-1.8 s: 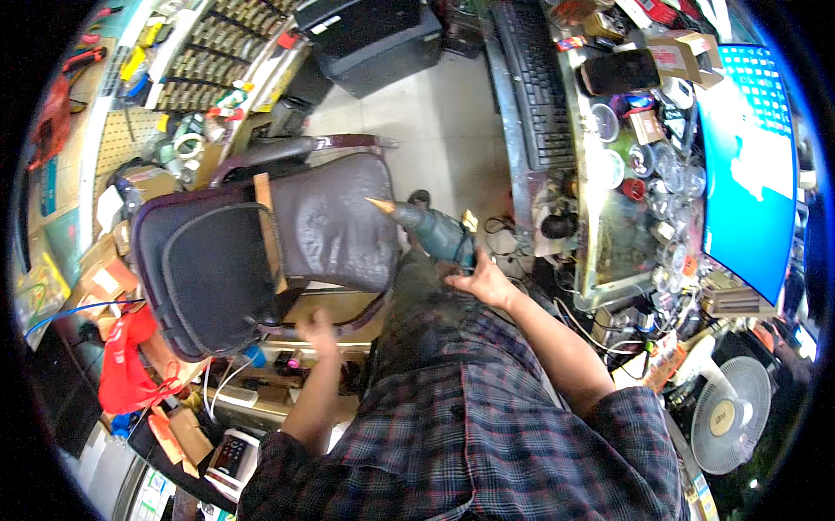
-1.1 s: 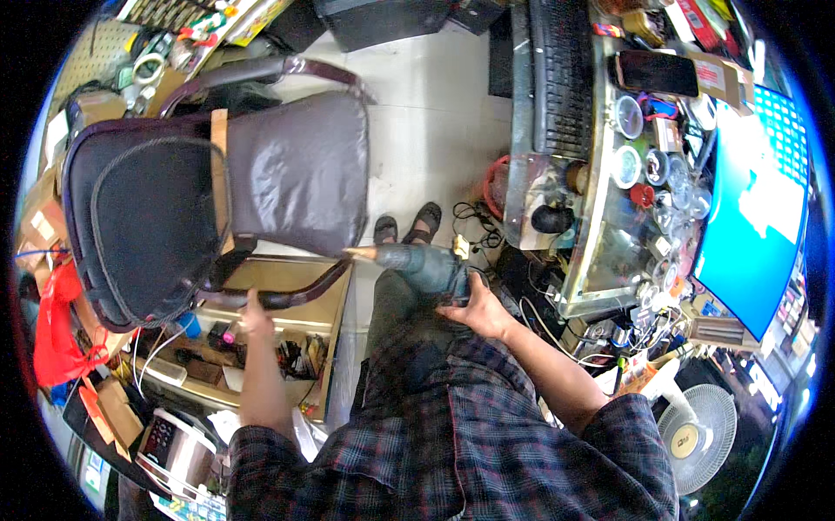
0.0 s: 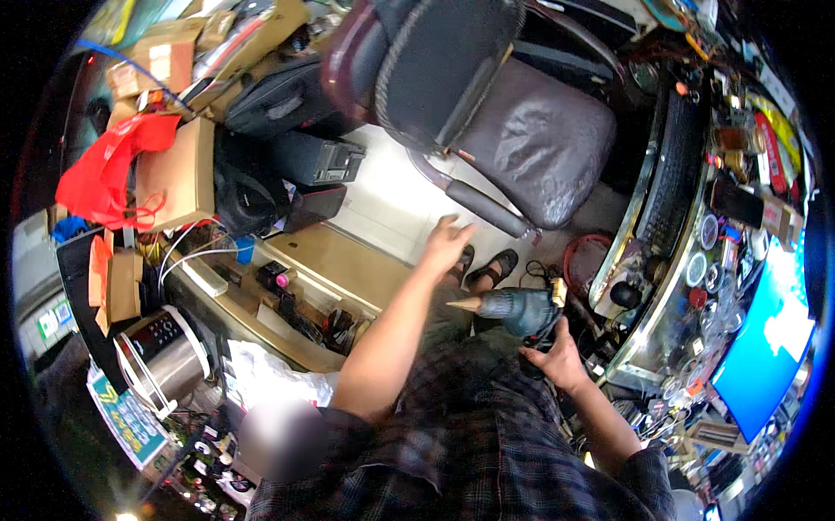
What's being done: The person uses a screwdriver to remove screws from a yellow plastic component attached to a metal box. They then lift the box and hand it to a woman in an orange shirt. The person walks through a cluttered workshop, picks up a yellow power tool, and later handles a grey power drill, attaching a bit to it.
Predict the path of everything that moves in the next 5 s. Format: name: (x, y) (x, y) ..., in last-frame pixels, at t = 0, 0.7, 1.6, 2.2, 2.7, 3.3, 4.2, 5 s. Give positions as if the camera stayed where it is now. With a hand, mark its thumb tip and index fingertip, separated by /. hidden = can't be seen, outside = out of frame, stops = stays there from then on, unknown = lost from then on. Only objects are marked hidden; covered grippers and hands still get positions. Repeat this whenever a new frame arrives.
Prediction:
teal power drill with step bit: (522, 310) (404, 230) (406, 208) (396, 179) (358, 141) (394, 124) (341, 107) (360, 100)
brown leather office chair: (489, 111) (473, 81) stops
black laptop bag: (277, 98) (277, 98) (297, 115) (315, 197) (379, 238) (398, 238) (408, 253) (409, 248)
left hand: (472, 227)/(455, 217) (303, 182)/(301, 177) (288, 134)/(290, 129) (320, 212)/(321, 214) (384, 262)/(390, 259) (408, 261)/(410, 259) (422, 283)/(418, 285) (425, 277)/(419, 279)
right hand: (522, 352)/(554, 315) (387, 284)/(431, 256) (390, 236)/(420, 222) (375, 222)/(402, 195) (347, 180)/(358, 186) (364, 118)/(369, 128) (328, 129)/(338, 126) (345, 113)/(349, 118)

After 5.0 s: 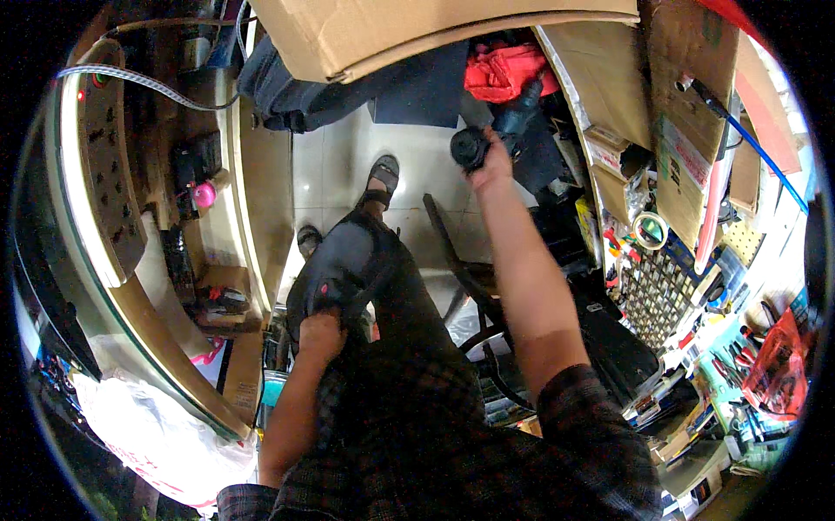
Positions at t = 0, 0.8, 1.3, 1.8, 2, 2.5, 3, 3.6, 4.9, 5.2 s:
teal power drill with step bit: (502, 130) (546, 99) (490, 130) hidden hidden hidden hidden (538, 100) hidden hidden
black laptop bag: (343, 271) (327, 264) (335, 264) (326, 272) (325, 267) (323, 297) (318, 295) (358, 248) (587, 211) (592, 215)
left hand: (343, 333)/(332, 320) (334, 334)/(318, 325) (337, 330)/(321, 319) (334, 331)/(317, 319) (333, 325)/(315, 313) (330, 325)/(314, 313) (331, 325)/(313, 315) (356, 312)/(343, 301) (583, 183)/(588, 172) (586, 180)/(601, 178)
right hand: (489, 128)/(479, 128) (565, 92)/(553, 92) (514, 80)/(498, 75) (535, 37)/(518, 33) (556, 69)/(541, 60) (489, 90)/(502, 73) (529, 66)/(548, 71) (455, 242)/(442, 238) (428, 359)/(435, 357) (429, 360)/(436, 360)

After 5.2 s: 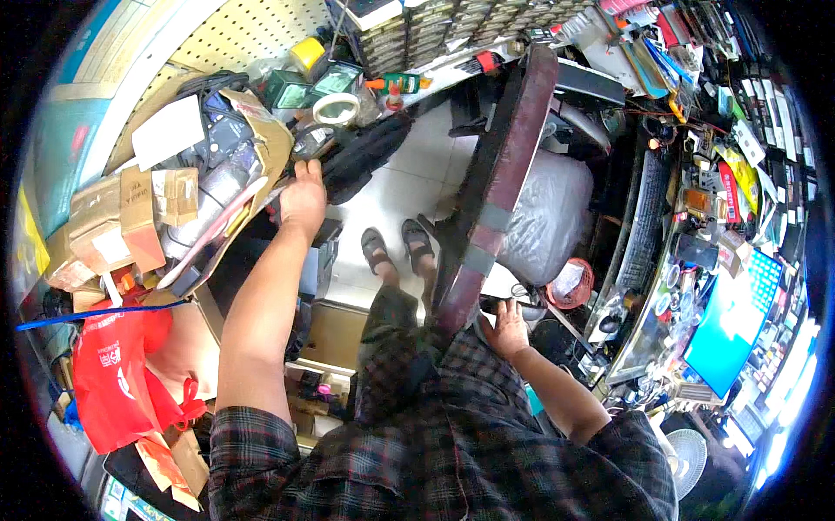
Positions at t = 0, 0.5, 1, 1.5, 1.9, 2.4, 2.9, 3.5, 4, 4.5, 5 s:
brown leather office chair: (509, 208) (509, 208) (489, 207) (415, 187) (410, 177) (410, 177) (410, 177) (410, 177) (410, 177) hidden hidden
left hand: (314, 186)/(310, 169) (428, 265)/(411, 261) (473, 269)/(455, 237) (311, 235)/(305, 214) (334, 293)/(290, 253) (416, 360)/(407, 330) (492, 313)/(481, 298) (553, 237)/(544, 233) (553, 321)/(549, 307) (557, 335)/(556, 324) (554, 360)/(557, 350)
right hand: (483, 319)/(498, 307) (518, 324)/(517, 327) (524, 305)/(513, 306) (455, 309)/(452, 312) (597, 329)/(558, 309) (540, 355)/(518, 349) (504, 414)/(497, 412) (493, 402)/(482, 399) (499, 398)/(491, 391) (481, 412)/(471, 405) (474, 467)/(491, 455)

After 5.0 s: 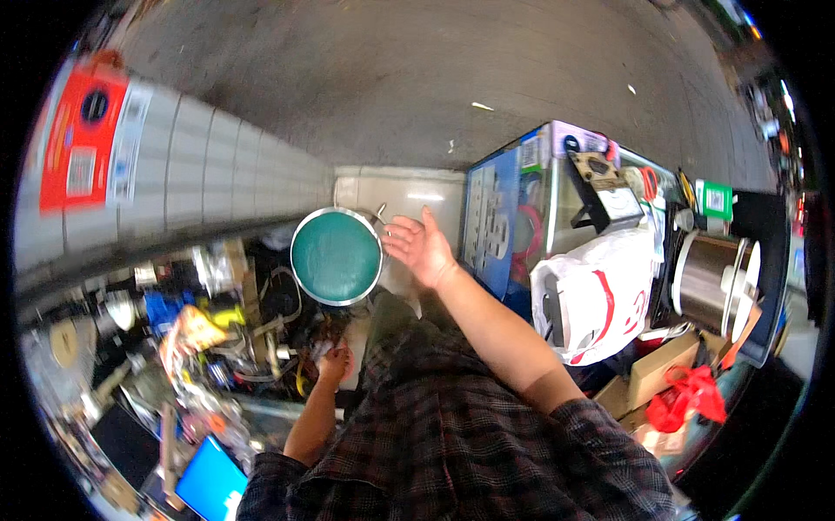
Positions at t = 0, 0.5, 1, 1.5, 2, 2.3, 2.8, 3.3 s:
left hand: (345, 349)/(346, 356) (331, 229)/(345, 249) (324, 152)/(326, 163) (278, 150)/(277, 154) (258, 143)/(262, 150) (274, 140)/(278, 150) (291, 110)/(302, 115) (230, 131)/(239, 130)
right hand: (430, 209)/(393, 219) (492, 108)/(438, 94) (492, 125)/(479, 140) (474, 143)/(476, 156) (452, 70)/(457, 74) (416, 33)/(421, 35) outside (268, 3)/(275, 5)

